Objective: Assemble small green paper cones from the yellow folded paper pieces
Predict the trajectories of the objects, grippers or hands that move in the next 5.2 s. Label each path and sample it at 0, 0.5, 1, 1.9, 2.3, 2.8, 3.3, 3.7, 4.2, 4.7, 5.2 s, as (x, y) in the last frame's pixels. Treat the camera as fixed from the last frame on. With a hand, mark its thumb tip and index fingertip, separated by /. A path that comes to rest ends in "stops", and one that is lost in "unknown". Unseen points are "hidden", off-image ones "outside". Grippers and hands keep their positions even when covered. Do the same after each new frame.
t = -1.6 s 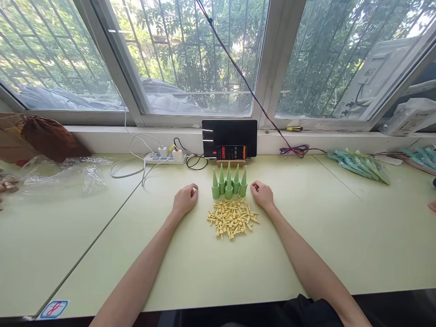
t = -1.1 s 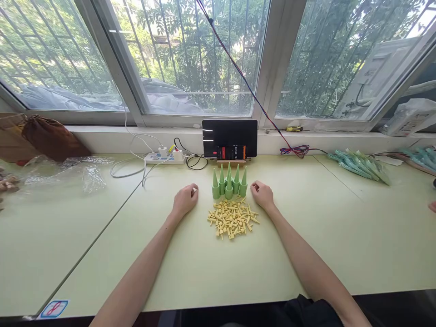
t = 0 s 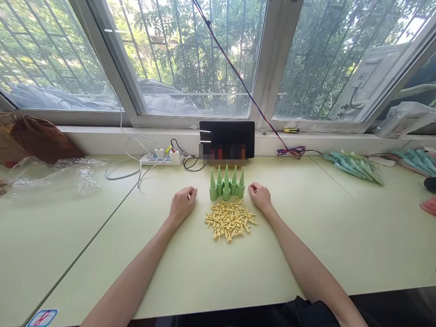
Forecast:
green paper cone: (226, 190) (226, 190) (226, 190) (226, 190) (227, 189) (228, 189) (229, 190) (223, 195) (218, 198) (205, 194) (204, 194)
left hand: (196, 190)/(197, 196) (205, 192)/(206, 202) (210, 195)/(207, 208) (210, 196)/(201, 208) (210, 195)/(202, 207) (210, 196)/(202, 208) (206, 196)/(206, 206) (219, 209)/(219, 204) (217, 205)/(219, 201) (208, 200)/(204, 204) (207, 196)/(201, 206)
right hand: (250, 187)/(248, 191) (255, 180)/(251, 186) (234, 189)/(231, 189) (226, 187)/(227, 184) (226, 187)/(226, 185) (228, 183)/(229, 181) (227, 193)/(230, 194) (223, 199)/(226, 200) (220, 201)/(218, 202) (220, 206)/(217, 209) (217, 219)/(218, 219)

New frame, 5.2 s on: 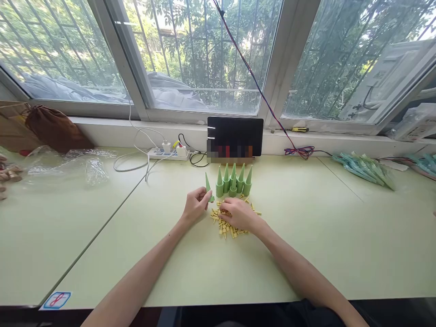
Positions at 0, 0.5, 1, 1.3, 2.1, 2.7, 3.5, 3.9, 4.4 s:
green paper cone: (209, 190) (210, 189) (212, 191) (212, 192) (216, 194) stops
left hand: (212, 192)/(206, 201) (213, 192)/(207, 201) (214, 191)/(214, 201) (214, 191)/(215, 200) (219, 195)/(212, 205) stops
right hand: (221, 215)/(223, 215) (223, 211)/(223, 214) (230, 191)/(231, 193) (229, 192)/(230, 194) (227, 195)/(227, 197) (227, 195)/(226, 197) (226, 196)/(227, 201) (226, 196)/(225, 193) (225, 198)/(223, 199)

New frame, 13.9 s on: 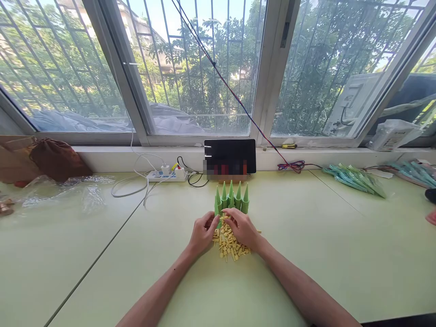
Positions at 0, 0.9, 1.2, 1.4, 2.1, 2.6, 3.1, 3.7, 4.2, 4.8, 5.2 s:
right hand: (226, 219)/(221, 213) (225, 219)/(220, 215) (225, 219)/(221, 215) (225, 219)/(221, 215) (224, 219)/(220, 215) (226, 218)/(220, 215) (225, 218)/(219, 213) (225, 218)/(219, 213) (225, 218)/(219, 213) (224, 218)/(219, 216) (225, 219)/(224, 223)

